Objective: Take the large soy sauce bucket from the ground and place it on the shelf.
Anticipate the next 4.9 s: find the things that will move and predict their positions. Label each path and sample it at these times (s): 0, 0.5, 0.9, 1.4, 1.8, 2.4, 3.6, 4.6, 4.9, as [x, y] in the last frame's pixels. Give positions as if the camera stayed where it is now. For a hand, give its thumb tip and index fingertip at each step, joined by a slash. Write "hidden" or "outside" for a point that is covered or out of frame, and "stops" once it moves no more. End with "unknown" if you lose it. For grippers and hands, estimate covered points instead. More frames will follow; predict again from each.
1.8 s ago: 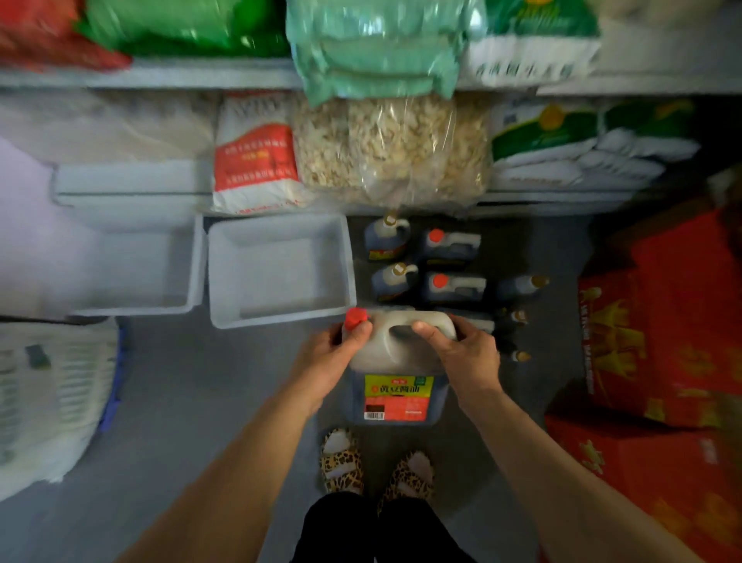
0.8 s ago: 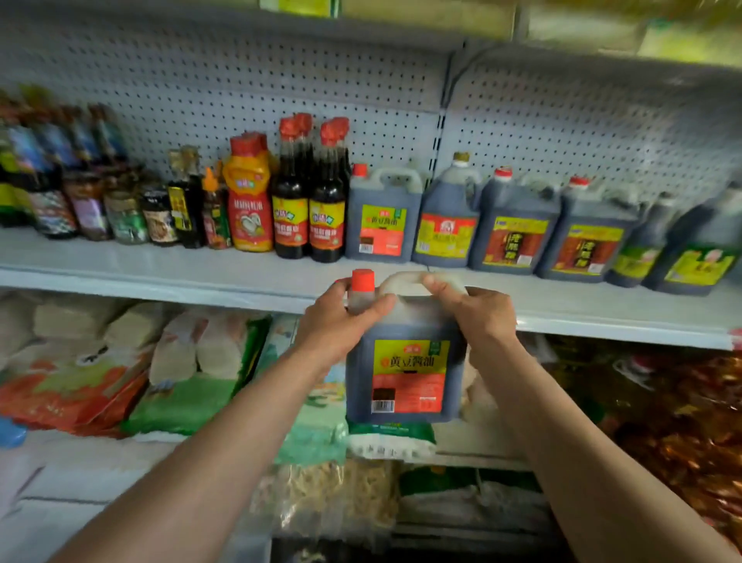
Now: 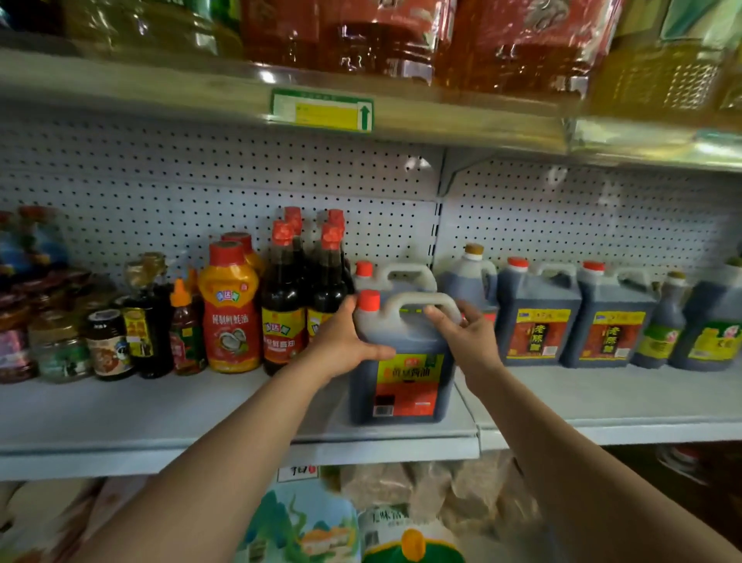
red-capped soy sauce jug with green and orange label: [402, 362] [400, 349] [396, 337] stops
left hand: [393, 356]/[371, 304] [397, 352]/[368, 293] [387, 337]/[362, 287] [385, 334]/[352, 285] [363, 435]/[334, 394] outside outside outside outside
right hand: [422, 311]/[432, 310] [416, 350]/[432, 295] [411, 338]/[429, 285] [417, 346]/[447, 298] [446, 442]/[466, 379] outside outside outside outside

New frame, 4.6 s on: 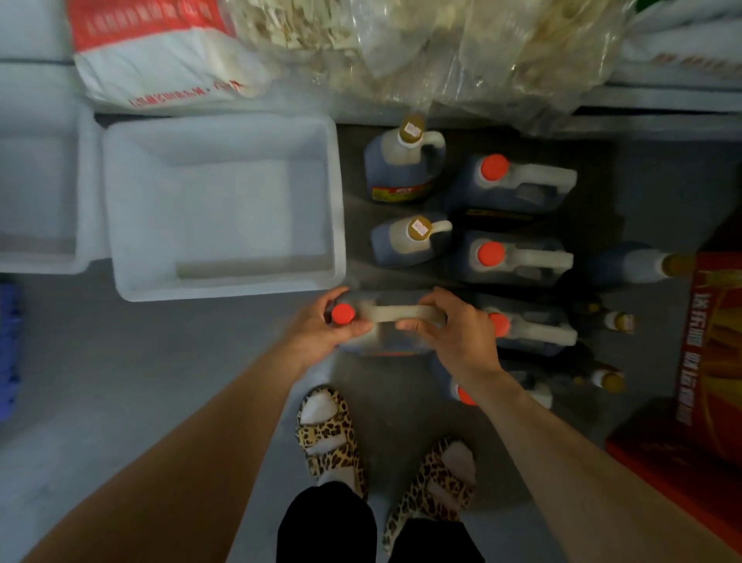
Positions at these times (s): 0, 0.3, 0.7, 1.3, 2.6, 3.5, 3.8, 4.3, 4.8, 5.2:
left hand: [370, 326]/[350, 287] [378, 325]/[343, 268] unknown
right hand: [398, 321]/[419, 309] [432, 309]/[457, 289] unknown

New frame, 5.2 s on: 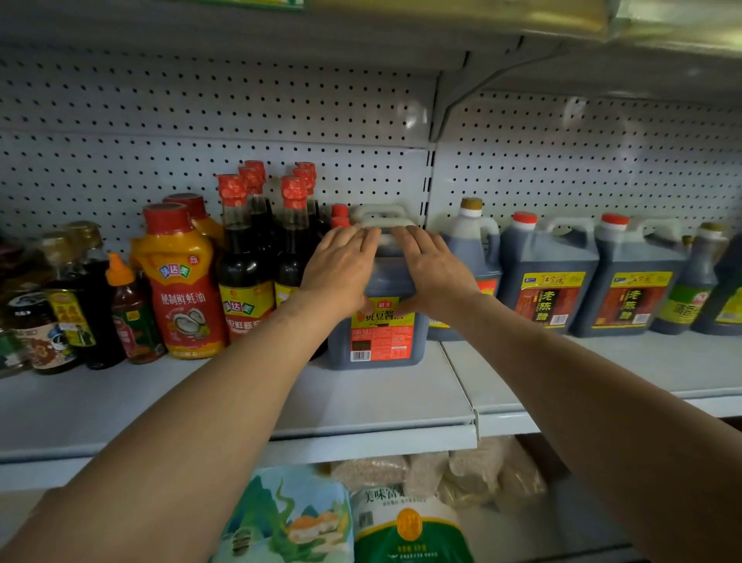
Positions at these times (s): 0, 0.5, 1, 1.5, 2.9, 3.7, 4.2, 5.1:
gold-capped soy sauce jug with yellow and red label: hidden hidden hidden outside outside outside outside [585, 533]
left hand: [370, 309]/[371, 224] [383, 367]/[366, 292] outside outside outside outside outside [648, 555]/[533, 423]
right hand: [395, 314]/[399, 224] [424, 361]/[442, 285] outside/[434, 549] outside outside outside outside [610, 399]/[647, 466]

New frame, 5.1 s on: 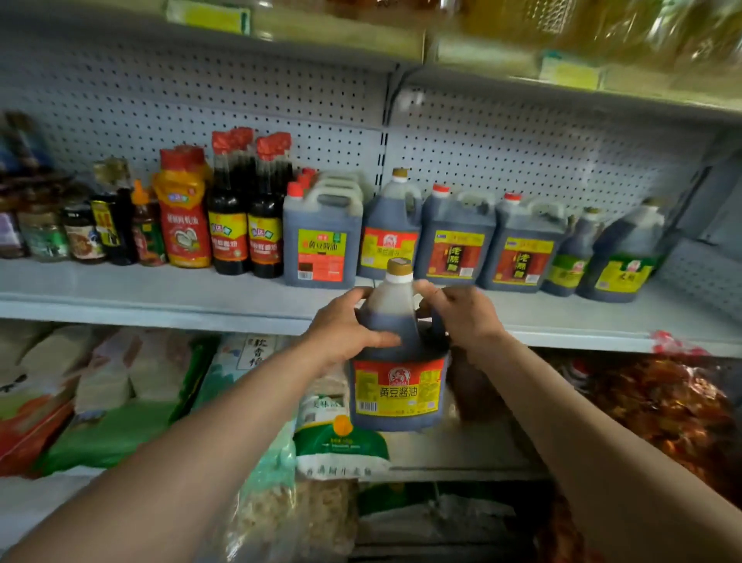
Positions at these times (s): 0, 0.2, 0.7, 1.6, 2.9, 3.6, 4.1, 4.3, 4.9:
gold-capped soy sauce jug with yellow and red label: [398, 358] [410, 294] [396, 263] [392, 252] [397, 261] stops
left hand: [405, 346]/[381, 296] [417, 280]/[393, 234] [405, 250]/[382, 212] [396, 244]/[376, 203] [282, 414]/[279, 369] [258, 536]/[243, 501] outside outside outside
right hand: [418, 279]/[430, 316] [433, 223]/[442, 257] [412, 221]/[421, 235] [406, 261]/[422, 235] [328, 415]/[327, 362] [306, 528]/[307, 482] outside outside outside

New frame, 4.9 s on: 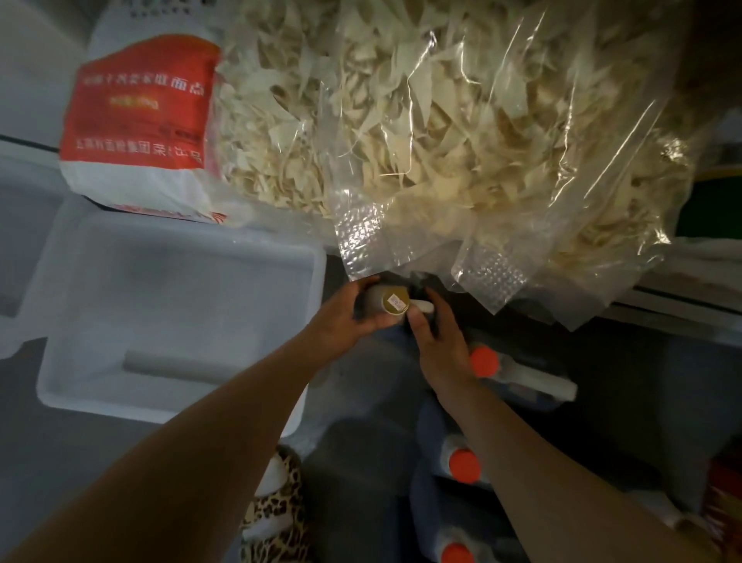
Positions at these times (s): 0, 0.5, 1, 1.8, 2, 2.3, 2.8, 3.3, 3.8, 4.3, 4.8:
gold-capped soy sauce jug with yellow and red label: [392, 309] [380, 345] [387, 462] hidden hidden hidden hidden hidden hidden hidden hidden
left hand: [396, 322]/[380, 281] [372, 322]/[362, 304] [389, 371]/[364, 365] unknown
right hand: [414, 309]/[421, 290] [396, 313]/[402, 315] [421, 350]/[422, 365] unknown

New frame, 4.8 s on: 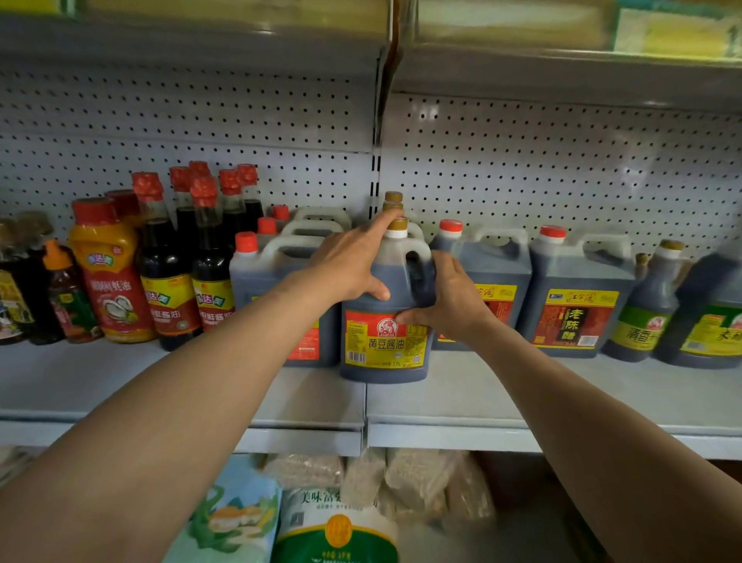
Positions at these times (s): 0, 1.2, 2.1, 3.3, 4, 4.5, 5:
left hand: [388, 299]/[397, 210] [386, 292]/[392, 196] [362, 557]/[345, 484] outside outside outside outside
right hand: [396, 319]/[423, 263] [394, 317]/[435, 261] [442, 560]/[453, 467] outside outside outside outside

